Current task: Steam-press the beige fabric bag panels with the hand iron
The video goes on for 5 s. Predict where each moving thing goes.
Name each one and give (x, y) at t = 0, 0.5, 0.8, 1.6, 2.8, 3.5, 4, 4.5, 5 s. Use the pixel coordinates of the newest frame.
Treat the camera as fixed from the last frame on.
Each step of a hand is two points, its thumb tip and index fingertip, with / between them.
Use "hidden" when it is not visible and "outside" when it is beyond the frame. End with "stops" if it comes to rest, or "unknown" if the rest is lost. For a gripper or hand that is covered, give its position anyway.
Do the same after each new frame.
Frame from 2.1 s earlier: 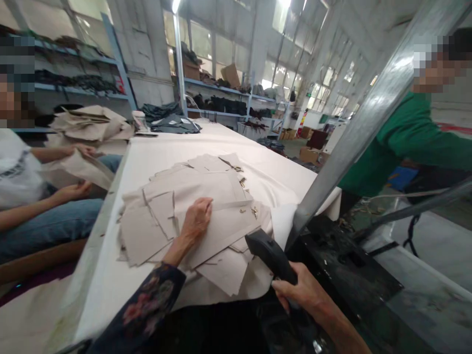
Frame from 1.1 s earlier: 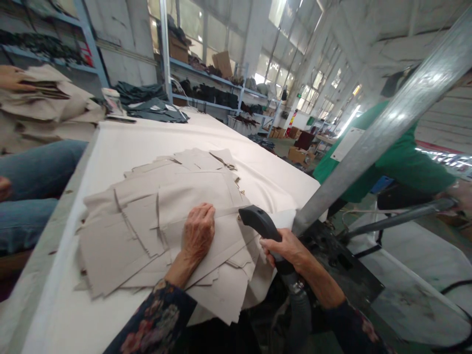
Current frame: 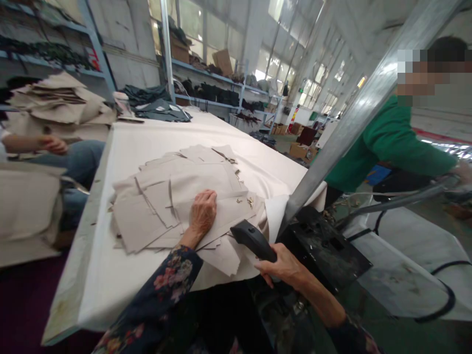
black handheld iron with hose: (256, 242) (271, 234) (266, 223) (294, 237) (266, 221) (261, 230) (257, 258) (227, 281) (246, 251)
beige fabric bag panel with zipper: (208, 199) (208, 199) (208, 199) (185, 176) (184, 202) (186, 209) (187, 212) (186, 215) (183, 218)
left hand: (215, 200)/(219, 195) (231, 202)/(229, 197) (231, 202)/(228, 197) (222, 194)/(224, 193) (220, 230)/(225, 225) (220, 240)/(225, 232) (178, 260)/(185, 273) (179, 265)/(182, 268) (170, 261)/(172, 273)
right hand: (257, 264)/(263, 268) (271, 251)/(276, 260) (264, 236)/(269, 245) (294, 259)/(292, 259) (261, 240)/(265, 246) (259, 248)/(265, 256) (258, 290)/(267, 293) (230, 323)/(240, 318) (248, 287)/(253, 285)

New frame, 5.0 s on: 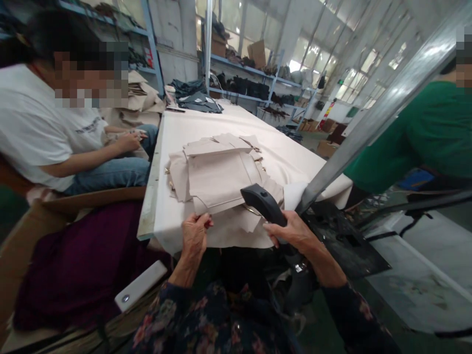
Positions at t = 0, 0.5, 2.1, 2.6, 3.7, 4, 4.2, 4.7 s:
black handheld iron with hose: (265, 205) (295, 225) (280, 220) (260, 217) (198, 177) (206, 179) (201, 186) (267, 171)
beige fabric bag panel with zipper: (221, 177) (225, 178) hidden (199, 183) (200, 219) (203, 225) (203, 229) (200, 218)
left hand: (209, 207)/(209, 215) (246, 219)/(247, 218) unknown
right hand: (264, 226)/(268, 229) (294, 243)/(293, 245) (278, 243)/(284, 247) (259, 241)/(266, 242) (193, 193)/(202, 198) (205, 199)/(213, 203) (201, 207)/(210, 211) (262, 185)/(269, 194)

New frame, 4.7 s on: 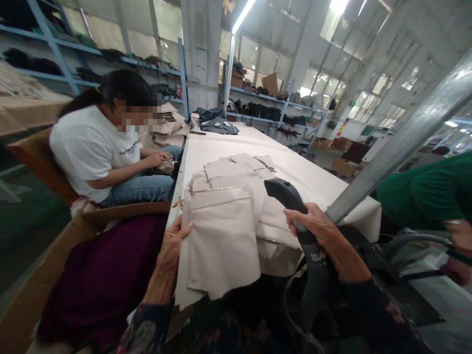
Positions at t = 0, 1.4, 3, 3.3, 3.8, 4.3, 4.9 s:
black handheld iron with hose: (288, 198) (270, 205) (289, 238) (277, 245) (273, 238) (274, 237) (260, 232)
beige fabric bag panel with zipper: (220, 241) (224, 244) hidden (97, 266) stops
right hand: (284, 211)/(290, 220) (268, 216)/(273, 222) (288, 259)/(292, 264) (277, 267)/(280, 268) (274, 257)/(277, 261) (274, 258)/(279, 262) (259, 251)/(266, 255)

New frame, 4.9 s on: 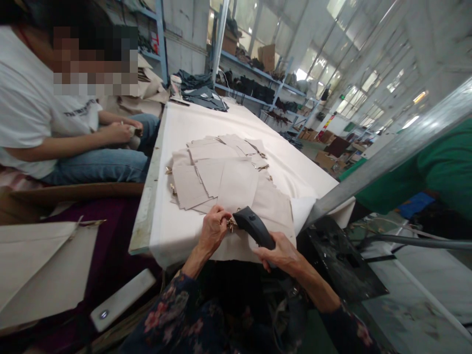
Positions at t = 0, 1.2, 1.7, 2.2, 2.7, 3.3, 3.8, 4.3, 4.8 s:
black handheld iron with hose: (255, 227) (253, 225) (294, 231) (285, 237) (268, 229) (268, 223) (331, 263) (311, 250) (317, 258)
left hand: (224, 218)/(233, 220) (224, 217)/(232, 219) (245, 216)/(240, 216) (245, 211)/(241, 216) (244, 209)/(239, 216) (244, 209)/(238, 217) (249, 213)/(244, 216) (271, 228)/(270, 223) (271, 229)/(269, 224)
right hand: (254, 249)/(260, 252) (252, 244)/(259, 246) (293, 250)/(297, 258) (286, 259)/(292, 263) (270, 250)/(273, 251) (272, 243)/(276, 246) (334, 280)/(334, 286) (311, 266)/(315, 276) (319, 276)/(318, 280)

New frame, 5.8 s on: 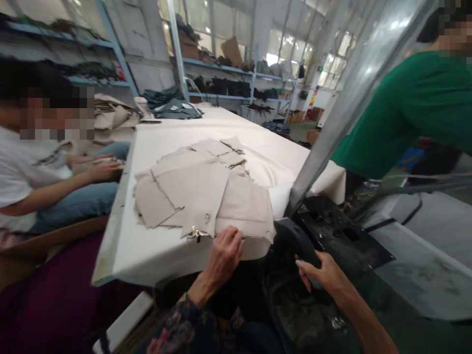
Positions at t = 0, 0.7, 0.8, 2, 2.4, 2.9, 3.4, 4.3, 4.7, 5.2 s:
black handheld iron with hose: (297, 241) (284, 253) (283, 254) (290, 262) (293, 270) (278, 274) (254, 247) (254, 246) (235, 250) (188, 244)
beige fabric bag panel with zipper: (221, 202) (219, 200) (219, 198) (214, 191) (213, 163) (201, 196) (195, 197) (199, 208) stops
left hand: (239, 240)/(243, 236) (196, 232)/(198, 235) (194, 230)/(197, 234) (212, 196)/(214, 199) (204, 183)/(218, 170) (203, 234)/(218, 219) (203, 232)/(217, 218) (181, 248)/(189, 224) (161, 226)/(162, 230) (161, 223)/(158, 231)
right hand: (294, 260)/(298, 267) (282, 276)/(285, 277) (283, 277)/(286, 279) (290, 286)/(291, 284) (295, 303)/(296, 299) (281, 308)/(287, 311) (255, 272)/(262, 276) (253, 272)/(257, 270) (235, 279)/(246, 282) (188, 269)/(198, 267)

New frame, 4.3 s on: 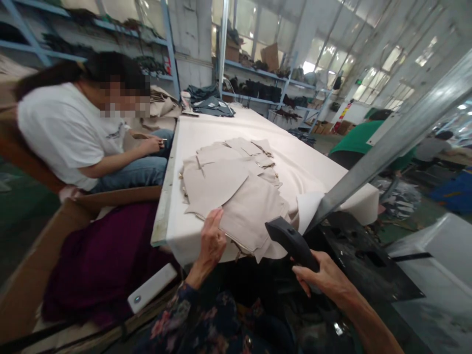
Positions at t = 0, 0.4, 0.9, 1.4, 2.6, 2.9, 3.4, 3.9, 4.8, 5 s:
black handheld iron with hose: (293, 244) (277, 243) (234, 229) (216, 217) (226, 230) (222, 224) (232, 223) (228, 228) (250, 232) (255, 233)
beige fabric bag panel with zipper: (240, 200) (234, 200) (236, 201) (234, 200) (236, 212) (236, 211) (234, 217) (235, 224) (217, 282) (223, 284)
left hand: (221, 231)/(231, 212) (206, 209)/(206, 212) (207, 206)/(203, 212) (205, 204)/(203, 209) (207, 208)/(202, 221) (207, 208)/(203, 221) (207, 208)/(202, 222) (202, 216)/(204, 221) (212, 242)/(224, 222) (217, 244)/(229, 223)
right hand: (293, 266)/(294, 266) (278, 268)/(286, 273) (236, 249)/(242, 250) (214, 236)/(221, 236) (226, 251)/(234, 250) (221, 247)/(229, 245) (228, 242)/(237, 243) (228, 247)/(235, 247) (255, 258)/(260, 256) (261, 258)/(267, 256)

